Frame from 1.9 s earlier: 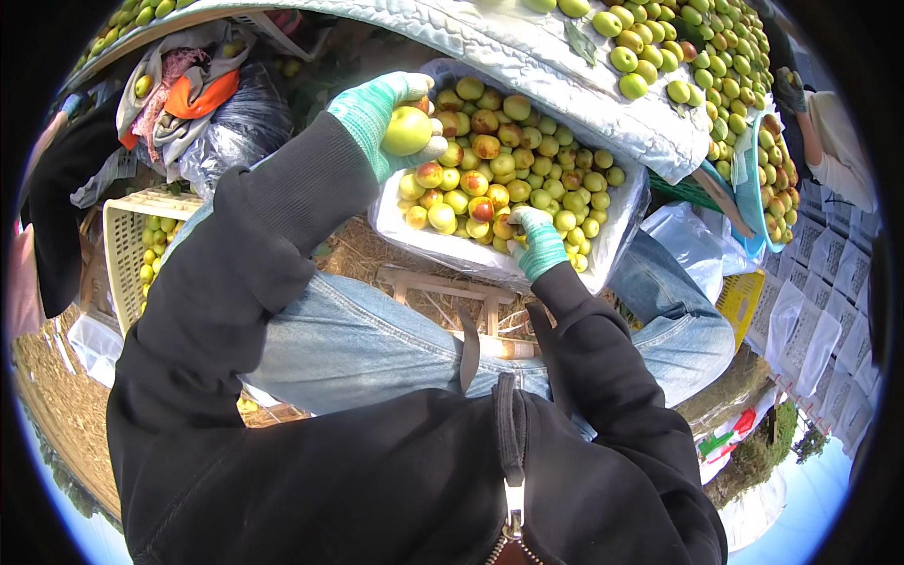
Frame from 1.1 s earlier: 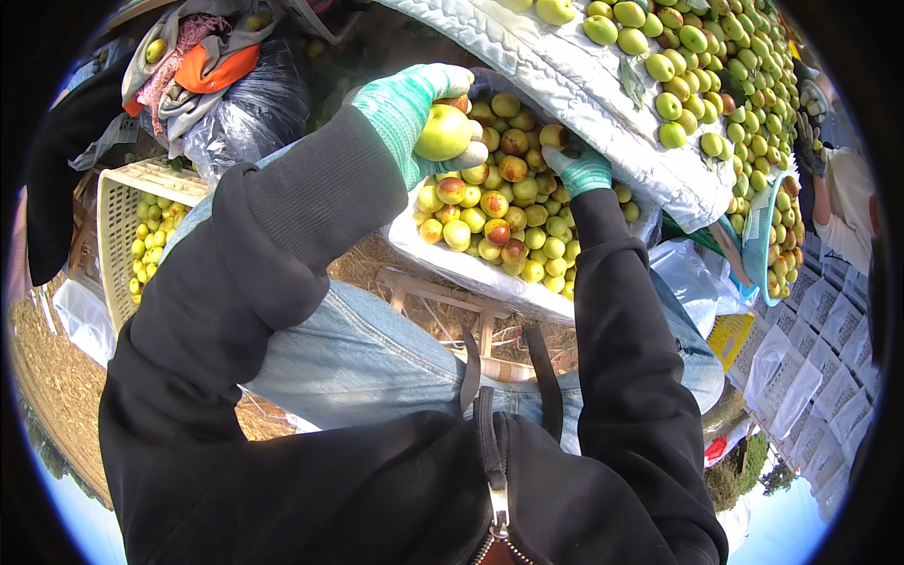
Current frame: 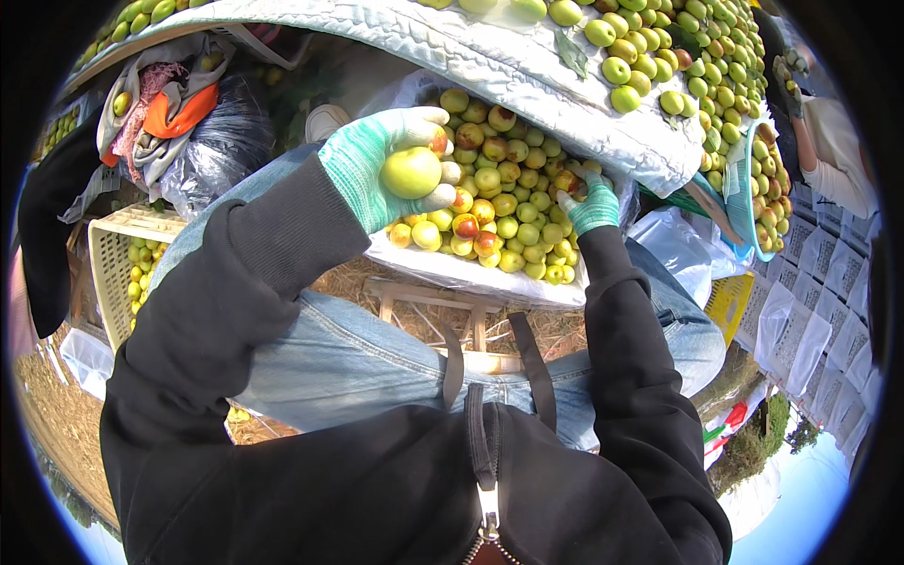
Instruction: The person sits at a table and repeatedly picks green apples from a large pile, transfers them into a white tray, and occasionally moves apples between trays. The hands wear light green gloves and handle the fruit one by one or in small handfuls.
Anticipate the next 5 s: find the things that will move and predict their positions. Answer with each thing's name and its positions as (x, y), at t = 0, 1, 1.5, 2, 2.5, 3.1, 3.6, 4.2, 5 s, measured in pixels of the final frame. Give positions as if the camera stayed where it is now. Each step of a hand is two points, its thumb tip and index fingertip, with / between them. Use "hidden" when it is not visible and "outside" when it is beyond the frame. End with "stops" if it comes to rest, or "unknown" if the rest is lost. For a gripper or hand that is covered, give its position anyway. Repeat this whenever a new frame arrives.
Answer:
large green apple: (411, 172) (379, 108) (430, 149) (462, 225) (462, 218) (499, 237) (448, 250) stops
red-blushed apple: (436, 143) (495, 150) hidden hidden hidden hidden hidden hidden hidden
left hand: (433, 123)/(444, 121) (378, 56)/(397, 68) (414, 85)/(450, 116) (378, 47)/(397, 65) (382, 39)/(406, 58) (383, 49)/(405, 68) (376, 60)/(403, 76) (524, 30)/(533, 7) (649, 21)/outside
right hand: (561, 194)/(574, 170) (479, 184)/(488, 152) (451, 185)/(471, 132) (445, 246)/(461, 204) (454, 244)/(464, 200) (495, 258)/(506, 224) (465, 267)/(451, 241) (617, 179)/(620, 162) (641, 129)/(642, 121)

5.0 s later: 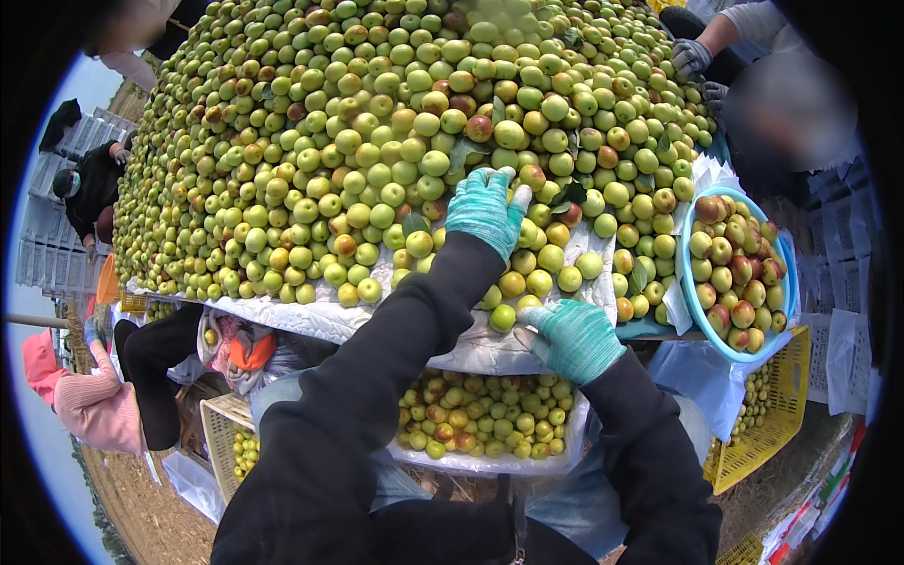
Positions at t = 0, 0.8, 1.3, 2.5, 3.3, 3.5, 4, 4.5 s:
yellow-orange apple: hidden hidden (396, 236) (449, 316) (355, 348) (393, 400) (425, 454) (434, 456)
red and yellow apple: hidden hidden hidden (462, 353) (351, 329) (392, 373) (445, 435) (538, 351)
left hand: (522, 196)/(504, 171) (468, 112)/(441, 90) (423, 224)/(418, 228) (469, 312)/(463, 306) (343, 310)/(359, 308) (375, 353)/(407, 358) (432, 417)/(456, 422) (441, 419)/(456, 444)
right hand: (523, 336)/(528, 324) (541, 311)/(543, 294) (531, 221)/(518, 201) (448, 204)/(452, 185) (568, 366)/(573, 341) (576, 370)/(584, 347) (467, 461)/(472, 418) (523, 366)/(539, 339)

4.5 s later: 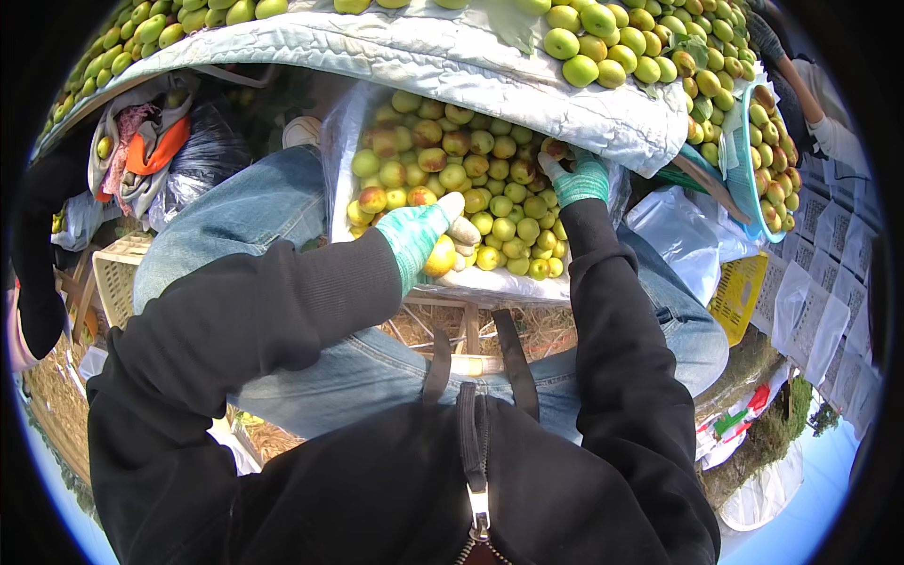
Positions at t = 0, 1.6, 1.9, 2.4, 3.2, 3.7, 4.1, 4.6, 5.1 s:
left hand: (457, 195)/(469, 239) (540, 118)/(548, 138) (542, 74)/(560, 89) outside/(530, 4) outside outside unknown
right hand: (535, 161)/(556, 137) outside outside unknown

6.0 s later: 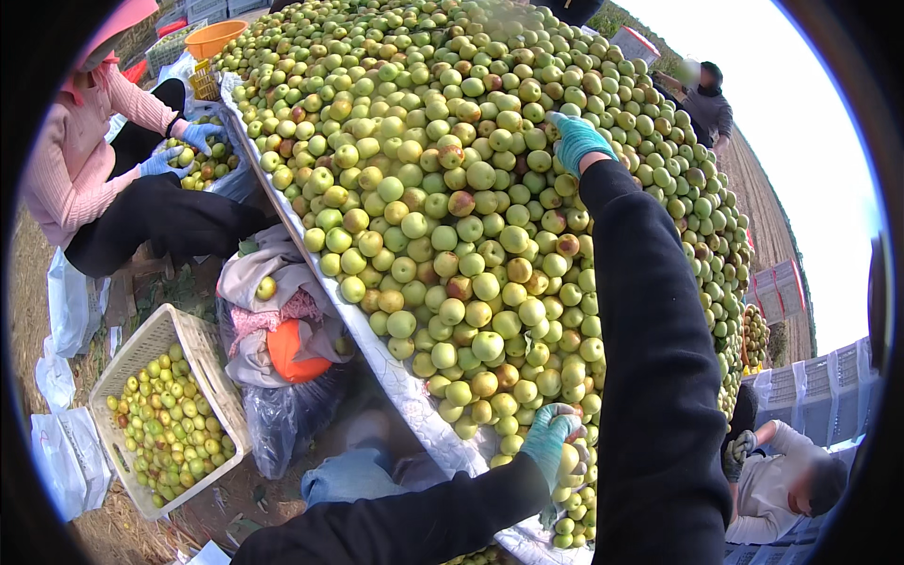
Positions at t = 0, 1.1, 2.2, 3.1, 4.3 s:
handful of yellow-red apples: (568, 445) (580, 449) (566, 465) (568, 456) (597, 488)
left hand: (576, 418)/(570, 412) (585, 417)/(586, 419) (567, 435)/(569, 440) (551, 393)/(587, 400) (609, 449)/(627, 461)
right hand: (560, 134)/(553, 111) (467, 202)/(476, 190) (526, 274)/(532, 279) (580, 403)/(588, 379) (631, 339)/(633, 318)

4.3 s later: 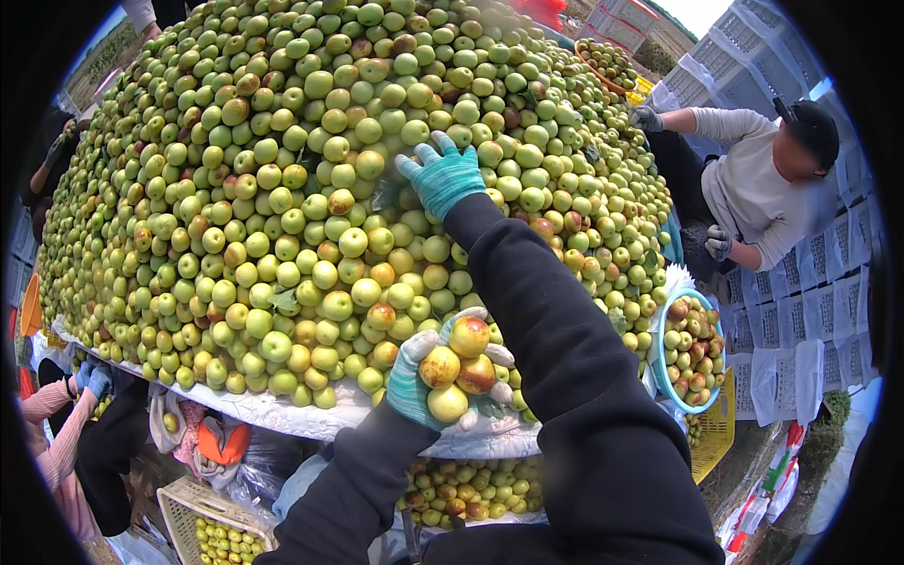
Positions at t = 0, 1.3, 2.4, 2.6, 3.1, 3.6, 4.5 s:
handful of yellow-red apples: (456, 373) (505, 424) (517, 434) (514, 435) (523, 446) stops
yellow apple with red blush: (469, 336) (525, 391) (537, 402) (535, 402) (545, 416) stops
reddish-brown apple: hidden hidden (536, 269) (569, 270) hidden hidden hidden
dark red-green apple: hidden hidden hidden hidden hidden (580, 191) (512, 239)
left hand: (421, 328)/(480, 312) (493, 377)/(538, 381) (510, 394)/(549, 392) (508, 392)/(548, 390) (521, 405)/(559, 409) stops
right hand: (421, 179)/(403, 162) (551, 255)/(540, 223) (542, 285)/(525, 257) (557, 289)/(545, 257) (500, 240)/(496, 227) (582, 228)/(566, 193) (505, 260)/(499, 223)

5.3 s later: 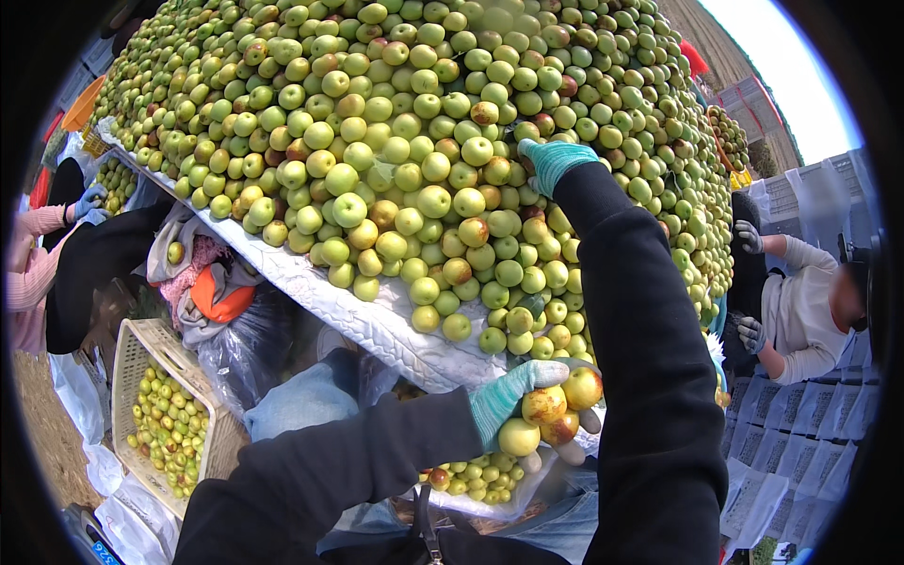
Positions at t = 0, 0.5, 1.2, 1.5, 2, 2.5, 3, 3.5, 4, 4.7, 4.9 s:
handful of yellow-red apples: (545, 414) (542, 438) (528, 461) (513, 468) (472, 545) outside outside outside (413, 547) (382, 483) (393, 486)
yellow apple with red blush: (581, 387) (579, 414) (567, 440) (553, 445) (509, 533) (453, 564) outside outside (440, 534) (487, 448) (476, 445)
red-patched green apple: (531, 161) (570, 233) (535, 230) (522, 229) (533, 366) (474, 466) (454, 456) (409, 459) (420, 496) (420, 496) hidden
left hand: (560, 373)/(592, 389) (563, 394)/(591, 410) (554, 417)/(578, 440) (538, 426)/(571, 433) (499, 518)/(519, 528) (452, 555)/(463, 558) outside outside (433, 528)/(448, 534) (387, 440)/(410, 475) (398, 445)/(427, 480)
right hand: (535, 179)/(521, 146) (547, 218)/(550, 224) (472, 241)/(482, 233) (508, 230)/(515, 217) (525, 373)/(551, 319) (467, 466)/(486, 449) (451, 459)/(468, 442) (406, 460)/(416, 442) (473, 520)/(463, 490) (481, 455)/(496, 439) (473, 453)/(482, 432)

